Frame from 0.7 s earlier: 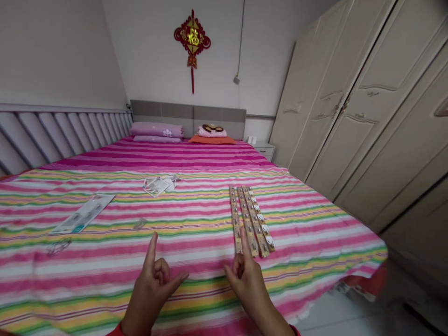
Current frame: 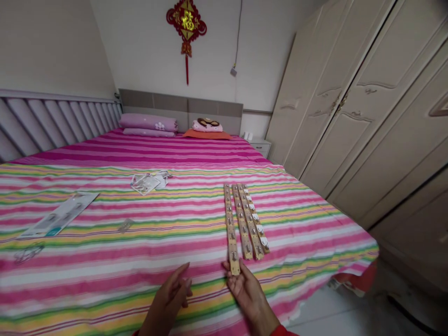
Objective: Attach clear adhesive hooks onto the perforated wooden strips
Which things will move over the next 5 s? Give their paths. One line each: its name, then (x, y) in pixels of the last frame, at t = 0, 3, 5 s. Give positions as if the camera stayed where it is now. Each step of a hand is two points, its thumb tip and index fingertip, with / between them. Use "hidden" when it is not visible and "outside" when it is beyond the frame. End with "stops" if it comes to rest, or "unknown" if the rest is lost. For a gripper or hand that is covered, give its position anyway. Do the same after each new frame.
perforated wooden strip: (230, 223) (160, 227) hidden
right hand: (236, 257)/(230, 260) (184, 262)/(181, 252) unknown

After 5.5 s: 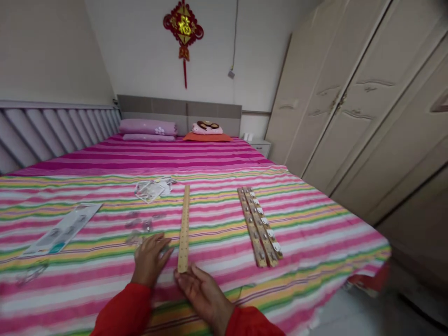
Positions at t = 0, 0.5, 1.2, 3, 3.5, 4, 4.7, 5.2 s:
perforated wooden strip: (250, 223) (250, 223) (235, 220) (173, 229) (187, 241) (198, 226) stops
left hand: (170, 247)/(170, 240) (171, 248)/(174, 240) (192, 266)/(191, 262) (146, 202)/(154, 210) (146, 206)/(153, 210) (161, 224)/(163, 221) (185, 211)/(186, 206) (180, 202)/(178, 202)
right hand: (192, 265)/(187, 269) (268, 264)/(263, 268) (245, 254)/(243, 255) (195, 266)/(187, 260) (216, 280)/(207, 273) (204, 258)/(201, 259) unknown

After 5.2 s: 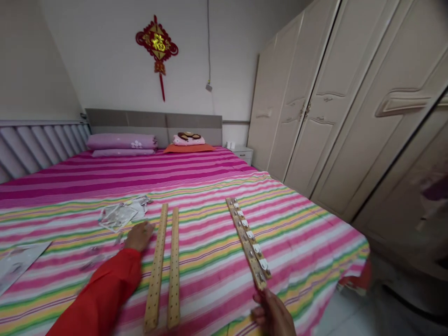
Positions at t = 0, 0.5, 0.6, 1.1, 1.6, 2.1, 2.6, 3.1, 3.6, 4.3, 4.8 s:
perforated wooden strip: (244, 240) (242, 240) (241, 240) (198, 240) (139, 244) (141, 243) (139, 254) (141, 266) (151, 278) (185, 256) (181, 258)
left hand: (154, 226)/(152, 226) (138, 274)/(137, 269) (140, 284)/(141, 276) (193, 295)/(182, 274) (136, 265)/(143, 261) (120, 247)/(130, 244) unknown
right hand: (265, 288)/(260, 288) (259, 277)/(258, 275) (255, 279)/(255, 276) (208, 288)/(206, 281) (145, 287)/(145, 279) (147, 277)/(148, 269) (151, 296)/(149, 288) (168, 320)/(163, 304) outside/(179, 323) (195, 296)/(190, 296) (183, 305)/(187, 286)

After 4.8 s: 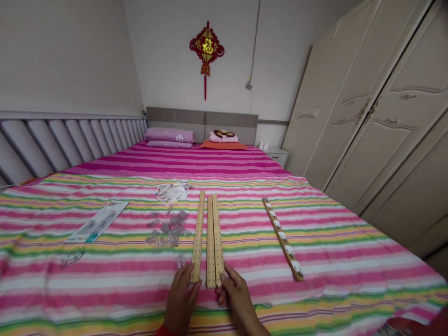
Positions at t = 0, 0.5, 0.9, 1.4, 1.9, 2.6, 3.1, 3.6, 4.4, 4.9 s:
perforated wooden strip: (281, 235) (281, 235) (282, 234) (276, 235) (218, 223) (190, 217) (190, 217) (186, 228) (194, 243) (230, 231)
left hand: (197, 279)/(195, 265) (199, 281)/(196, 268) (200, 282)/(195, 268) (187, 264)/(189, 255) (188, 240)/(189, 235) (190, 226)/(191, 225) (184, 215)/(186, 215) (181, 208)/(184, 209) (171, 201)/(174, 208) (180, 225)/(183, 222)
right hand: (222, 271)/(221, 261) (264, 273)/(256, 280) (305, 267)/(300, 272) (288, 270)/(290, 270) (238, 258)/(235, 256) (197, 246)/(196, 241) (196, 242)/(196, 239) (200, 264)/(199, 257) (222, 294)/(218, 283) (247, 273)/(243, 265)

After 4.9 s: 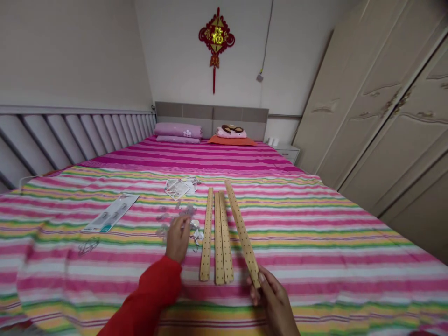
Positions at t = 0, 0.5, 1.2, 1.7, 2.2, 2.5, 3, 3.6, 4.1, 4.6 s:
left hand: (189, 220)/(192, 217) (206, 260)/(203, 250) (202, 263)/(201, 254) (205, 248)/(203, 244) (214, 309)/(214, 300) (209, 329)/(223, 295) (170, 253)/(186, 280) (200, 252)/(196, 258) (196, 251)/(197, 253) (191, 252)/(193, 249)
right hand: (258, 273)/(252, 264) (244, 263)/(236, 259) (241, 265)/(238, 255) (246, 277)/(242, 266) (247, 320)/(239, 312) (306, 334)/(277, 305) (312, 254)/(297, 289) (274, 256)/(270, 293) (257, 264)/(258, 298) (249, 266)/(252, 287)

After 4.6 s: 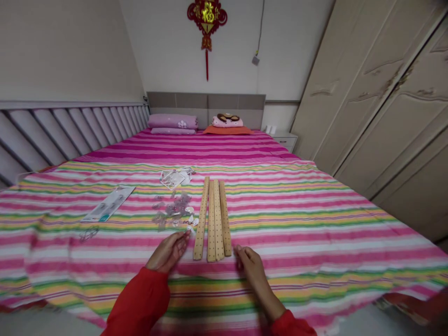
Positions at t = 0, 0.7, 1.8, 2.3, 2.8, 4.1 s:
white adhesive hook: (189, 231) (219, 244) (229, 259) (238, 259) hidden (233, 244)
left hand: (184, 235)/(185, 232) (218, 245)/(215, 246) (234, 256)/(227, 258) (230, 265)/(236, 271) (233, 265)/(240, 267) (231, 240)/(228, 239)
right hand: (237, 243)/(240, 262) (232, 245)/(235, 259) (234, 253)/(228, 251) (236, 251)/(236, 261) (236, 253)/(231, 250) (236, 239)/(237, 244)

